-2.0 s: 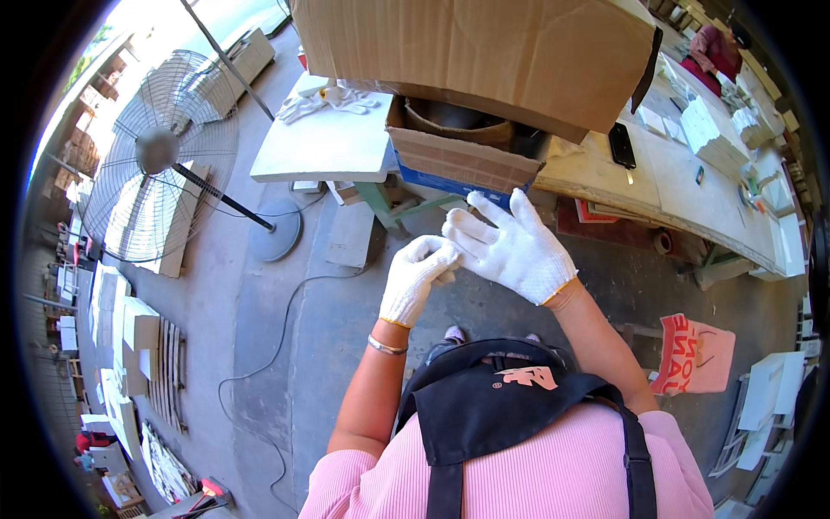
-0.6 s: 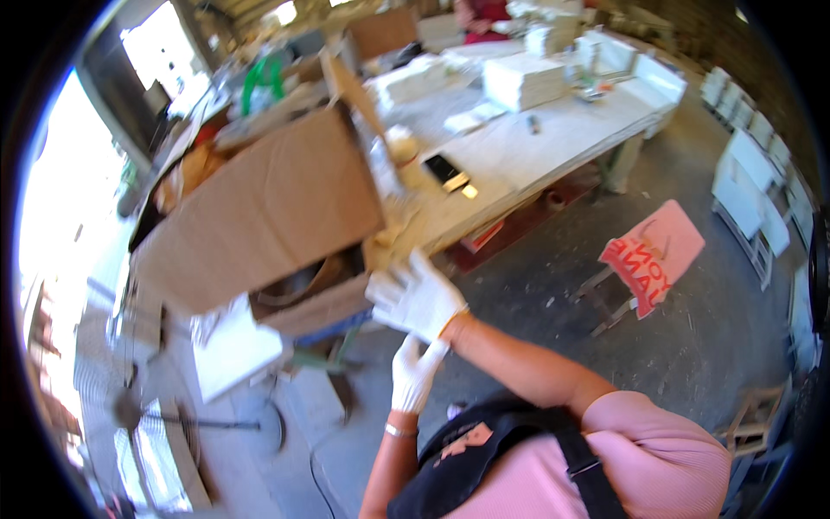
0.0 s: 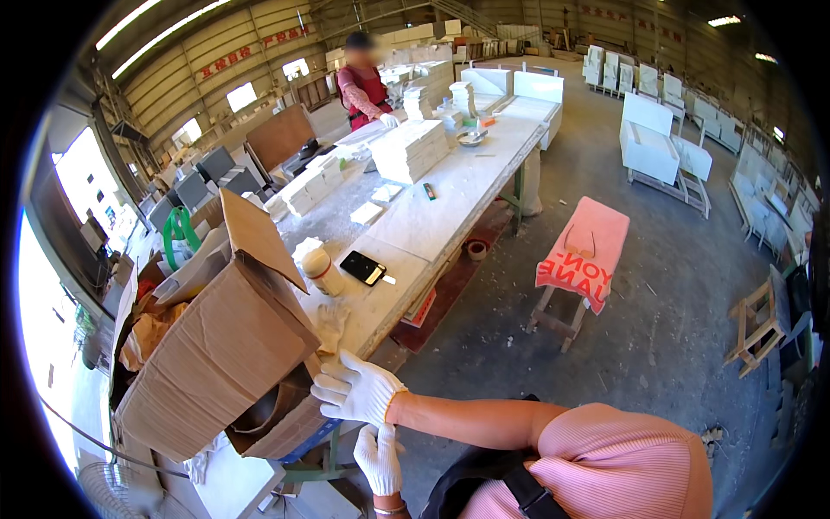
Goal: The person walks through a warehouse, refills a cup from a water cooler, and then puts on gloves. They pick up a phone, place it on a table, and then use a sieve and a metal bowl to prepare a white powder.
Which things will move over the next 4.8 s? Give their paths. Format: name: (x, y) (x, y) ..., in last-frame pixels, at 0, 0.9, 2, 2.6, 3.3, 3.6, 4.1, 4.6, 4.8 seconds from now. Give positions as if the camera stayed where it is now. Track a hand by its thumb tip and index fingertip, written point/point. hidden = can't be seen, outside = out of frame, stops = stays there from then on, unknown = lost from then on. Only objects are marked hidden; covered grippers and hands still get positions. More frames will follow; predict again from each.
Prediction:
left hand: (386, 426)/(388, 437) (400, 421)/(393, 434) (418, 437)/(405, 442) (415, 434)/(418, 447) (434, 421)/(439, 428) (440, 417)/(441, 430) (456, 359)/(461, 367) (488, 294)/(491, 308) (485, 289)/(487, 303)
right hand: (344, 364)/(323, 371) (346, 415)/(355, 399) (395, 441)/(396, 434) (403, 455)/(407, 449) (398, 459)/(379, 442) (391, 435)/(390, 430) (422, 304)/(402, 318) (454, 236)/(433, 244) (441, 229)/(415, 242)

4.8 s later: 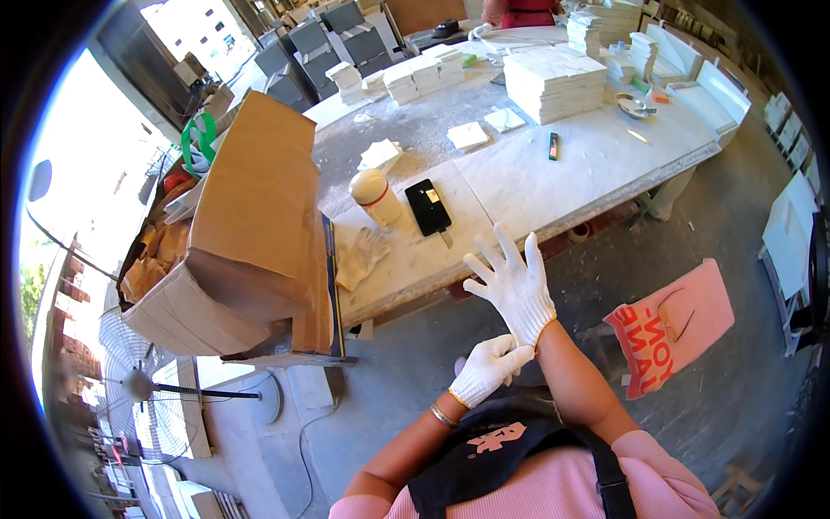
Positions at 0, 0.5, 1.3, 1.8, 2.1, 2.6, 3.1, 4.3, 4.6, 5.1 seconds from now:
black smartphone: (428, 206) (428, 206) (429, 205) (429, 206) (436, 186) (519, 67) (539, 63) stops
cream lidded mug with red stripe: (375, 196) (375, 196) (375, 196) (375, 196) (375, 196) (375, 196) (375, 196) (375, 191) (380, 183) (469, 137)
left hand: (532, 348)/(525, 359) (407, 252)/(412, 256) (404, 222)/(410, 227) (396, 225)/(408, 230) (398, 213)/(413, 217) (460, 87)/(472, 90) (428, 172)/(437, 176) (382, 225)/(376, 230) (385, 216)/(382, 220) (475, 173)/(471, 175)
right hand: (535, 236)/(496, 228) (492, 201)/(484, 215) (442, 203)/(443, 214) (445, 220)/(436, 210) (452, 199)/(445, 189) (537, 85)/(528, 78) (555, 71)/(549, 68) (560, 172)/(554, 172) (564, 182)/(558, 180) (584, 185)/(577, 183)

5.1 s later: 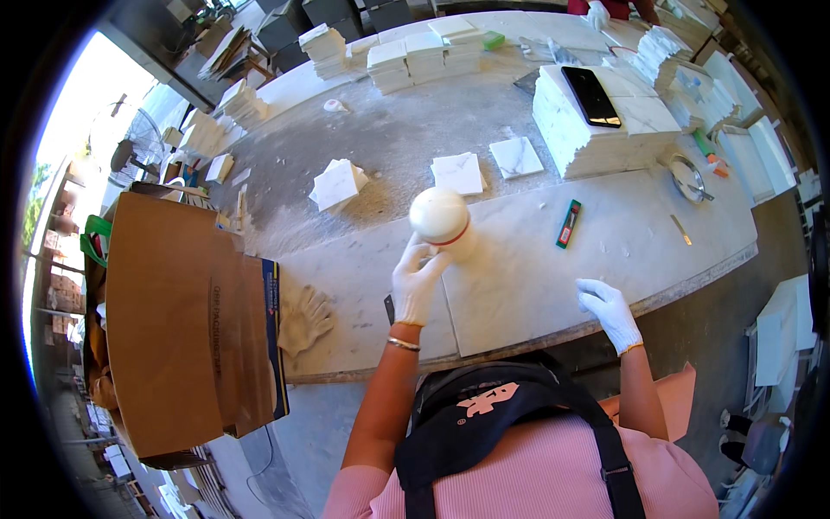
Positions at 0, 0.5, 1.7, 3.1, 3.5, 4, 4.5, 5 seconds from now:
cream lidded mug with red stripe: (442, 222) (500, 208) (460, 233) hidden hidden hidden hidden hidden
stacked cardboard boxes filled with clutter: (182, 324) (182, 324) (201, 340) (236, 270) stops
left hand: (445, 255)/(441, 252) (497, 247)/(483, 229) (219, 405)/(225, 395) (267, 403)/(273, 388) (221, 403)/(229, 390) (187, 383)/(188, 375) (190, 354)/(183, 345) (194, 363)/(187, 351)
right hand: (584, 297)/(579, 283) (576, 291)/(570, 279) (272, 257)/(279, 246) (534, 260)/(526, 251) (429, 446)/(430, 448) (240, 386)/(240, 378) (167, 243)/(193, 224) (186, 206)/(192, 205)

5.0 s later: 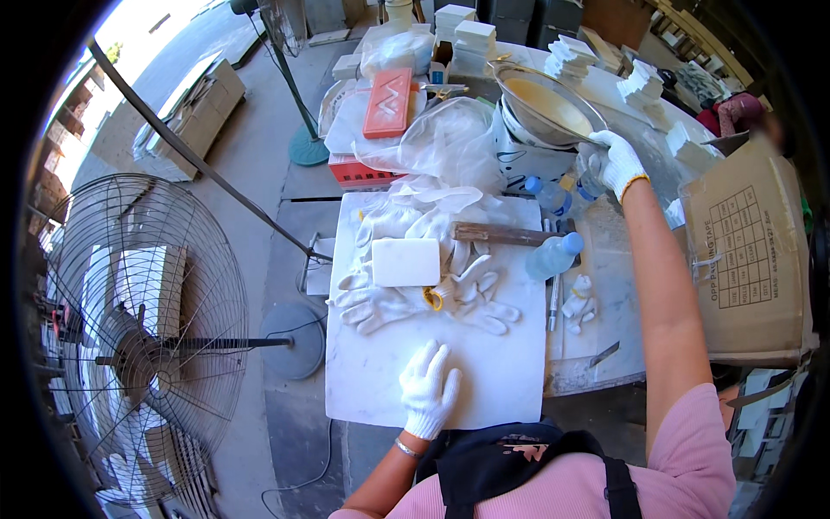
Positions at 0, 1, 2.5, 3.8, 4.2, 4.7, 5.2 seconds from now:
round metal mesh sieve: (550, 106) (621, 347) (614, 343) (623, 379) (637, 437) (624, 477) (620, 448)
yellow enamel bowl: (549, 105) (617, 342) (607, 339) (592, 327) (534, 356) (494, 349) (495, 351)
left hand: (454, 373)/(444, 349) (571, 356)/(578, 318) (593, 384)/(603, 351) (589, 346)/(587, 294) (513, 392)/(534, 365) (476, 401)/(495, 397) (454, 386)/(453, 356)
right hand: (594, 131)/(587, 133) (641, 378)/(644, 352) (631, 367)/(627, 357) (642, 399)/(645, 381) (659, 448)/(666, 433) (647, 480)/(653, 470) (645, 470)/(653, 448)

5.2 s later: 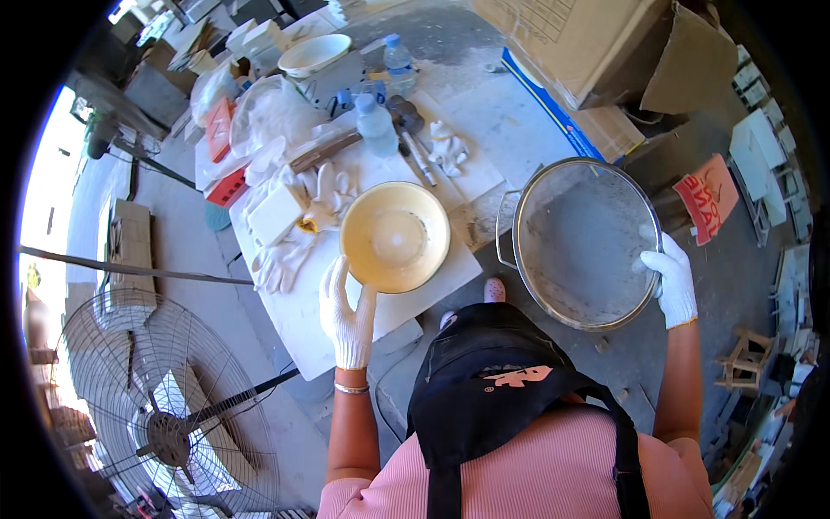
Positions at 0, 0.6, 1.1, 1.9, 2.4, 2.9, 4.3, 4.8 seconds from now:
round metal mesh sieve: (586, 244) (520, 228) (447, 213) (410, 215) stops
dark thin metal blade: hidden hidden hidden hidden hidden hidden (666, 50) (675, 66)
silver thin metal blade: hidden hidden hidden hidden hidden hidden (650, 46) (673, 79)
left hand: (370, 285)/(344, 258) (336, 306)/(318, 292) (334, 276)/(332, 266) (338, 321)/(359, 320) (553, 275)/(548, 280) (680, 220)/(671, 223) (685, 103)/(676, 108) (670, 76)/(662, 81)
right hand: (646, 254)/(639, 229) (688, 272)/(689, 270) (539, 212)/(533, 198) (523, 214)/(513, 215) (659, 265)/(646, 263) (708, 222)/(697, 219) (662, 51)/(660, 51) (681, 74)/(675, 73)

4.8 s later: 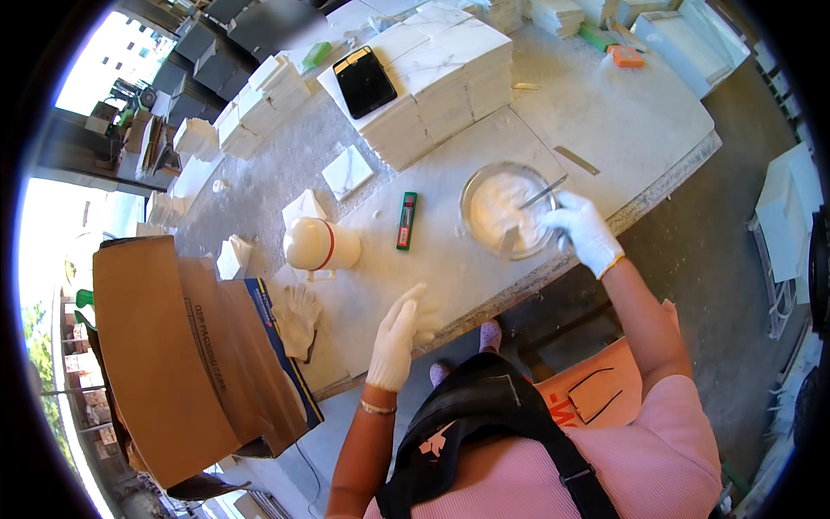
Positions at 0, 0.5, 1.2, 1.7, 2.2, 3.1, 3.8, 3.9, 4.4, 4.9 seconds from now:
small steel bowl of white powder: (508, 210) (444, 314) (386, 330) (367, 353) (356, 385) (328, 480) (293, 481) (291, 481) (295, 472) (262, 439)
dark thin metal blade: (542, 192) (470, 277) (424, 353) (408, 371) (418, 329) (422, 305) hidden hidden hidden hidden
silver thin metal blade: (508, 243) (459, 344) (422, 339) (402, 349) (411, 310) (422, 289) hidden hidden hidden hidden
left hand: (412, 303)/(423, 292) (425, 327)/(431, 306) (389, 348)/(382, 326) (379, 367)/(373, 348) (369, 396)/(360, 378) (340, 487)/(330, 470) (311, 493)/(303, 478) (306, 490)/(298, 475) (302, 483)/(297, 472) (262, 455)/(253, 445)
right hand: (548, 218)/(539, 210) (484, 281)/(478, 251) (448, 340)/(445, 339) (422, 353)/(425, 353) (431, 316)/(433, 314) (441, 306)/(443, 297) (446, 299)/(455, 287) (489, 284)/(495, 269) (495, 386)/(494, 377) (447, 396)/(444, 387)

